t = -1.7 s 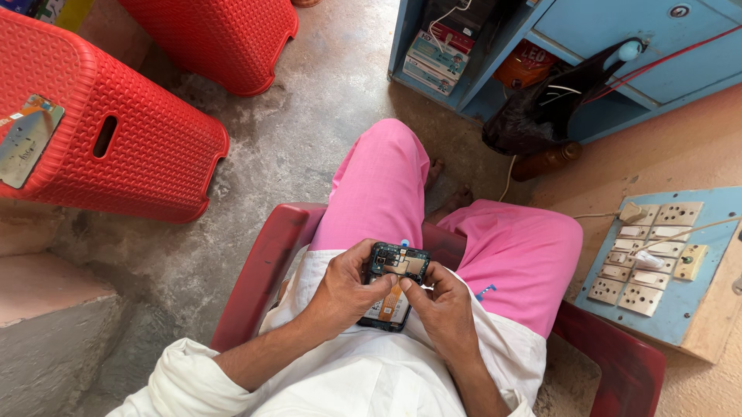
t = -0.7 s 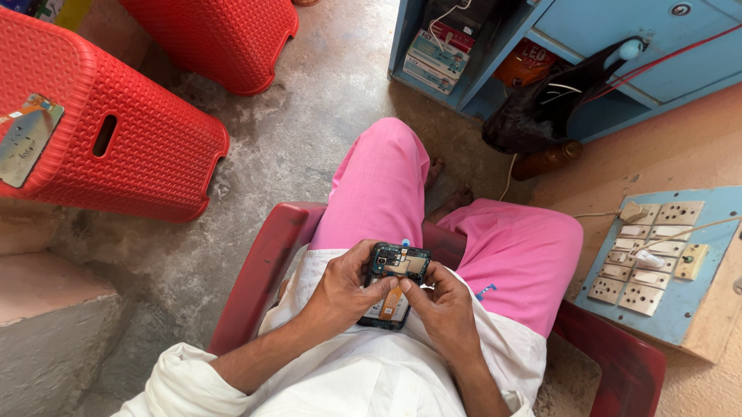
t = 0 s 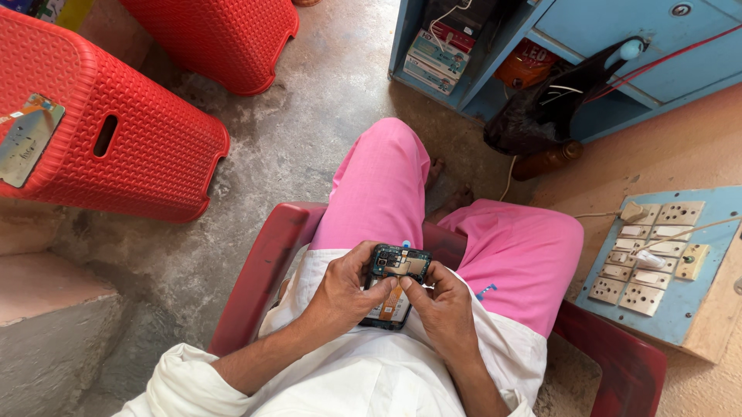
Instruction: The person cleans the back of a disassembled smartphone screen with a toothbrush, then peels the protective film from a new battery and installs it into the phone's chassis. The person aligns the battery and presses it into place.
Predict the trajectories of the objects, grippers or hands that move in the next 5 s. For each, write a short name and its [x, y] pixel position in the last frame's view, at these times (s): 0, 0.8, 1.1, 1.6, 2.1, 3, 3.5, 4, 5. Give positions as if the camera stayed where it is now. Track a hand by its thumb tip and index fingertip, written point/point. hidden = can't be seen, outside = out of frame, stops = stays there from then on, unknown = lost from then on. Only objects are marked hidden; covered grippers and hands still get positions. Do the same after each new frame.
right hand: [404, 280]/[402, 270] [403, 282]/[401, 270] [403, 281]/[401, 272] [403, 283]/[401, 272] [402, 283]/[402, 267] [406, 290]/[409, 281] [409, 291]/[413, 280] [407, 290]/[413, 279] [404, 284]/[411, 271]

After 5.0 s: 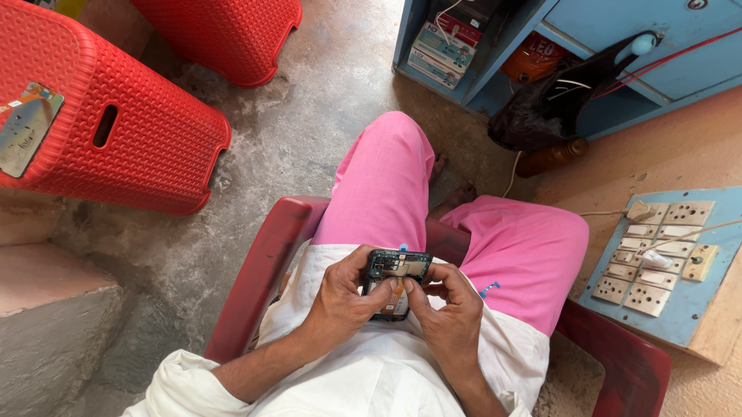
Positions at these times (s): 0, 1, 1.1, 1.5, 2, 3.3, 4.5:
opened smartphone with exposed battery: [393, 286] [390, 285] [390, 283] [390, 281] [393, 285] [394, 270] [393, 273]
left hand: [394, 282]/[395, 271] [390, 274]/[387, 268] [392, 273]/[392, 263] [394, 274]/[395, 259] [394, 276]/[393, 268] [387, 252]/[396, 230] [388, 248]/[397, 231]
right hand: [407, 281]/[414, 268] [403, 276]/[407, 267] [409, 275]/[409, 264] [409, 276]/[410, 263] [404, 276]/[407, 270] [424, 255]/[416, 240] [424, 258]/[417, 241]

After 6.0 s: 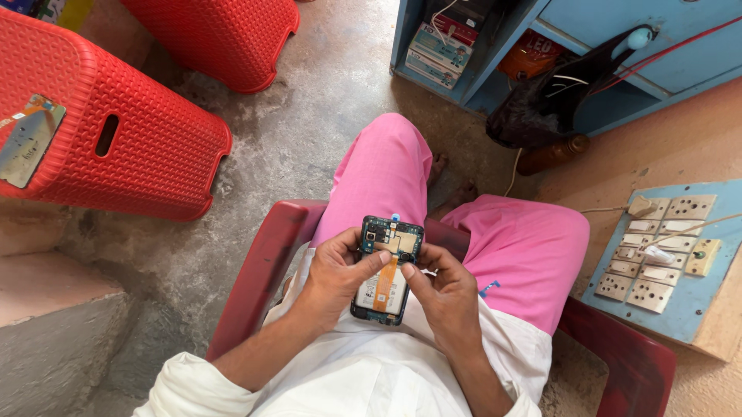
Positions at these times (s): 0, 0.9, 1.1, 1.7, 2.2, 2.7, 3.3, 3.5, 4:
opened smartphone with exposed battery: [385, 272] [373, 225] [376, 230] [386, 203] [380, 165] [367, 182] stops
left hand: [386, 257]/[386, 244] [372, 199]/[372, 191] [374, 204]/[374, 194] [389, 195]/[396, 163] [384, 177]/[405, 136] [376, 183]/[389, 154] [373, 176]/[392, 158] [370, 174]/[390, 157] [369, 194]/[389, 166]
right hand: [407, 268]/[407, 248] [406, 275]/[400, 258] [402, 275]/[399, 260] [419, 251]/[407, 234] [727, 19]/[708, 10] outside outside outside outside

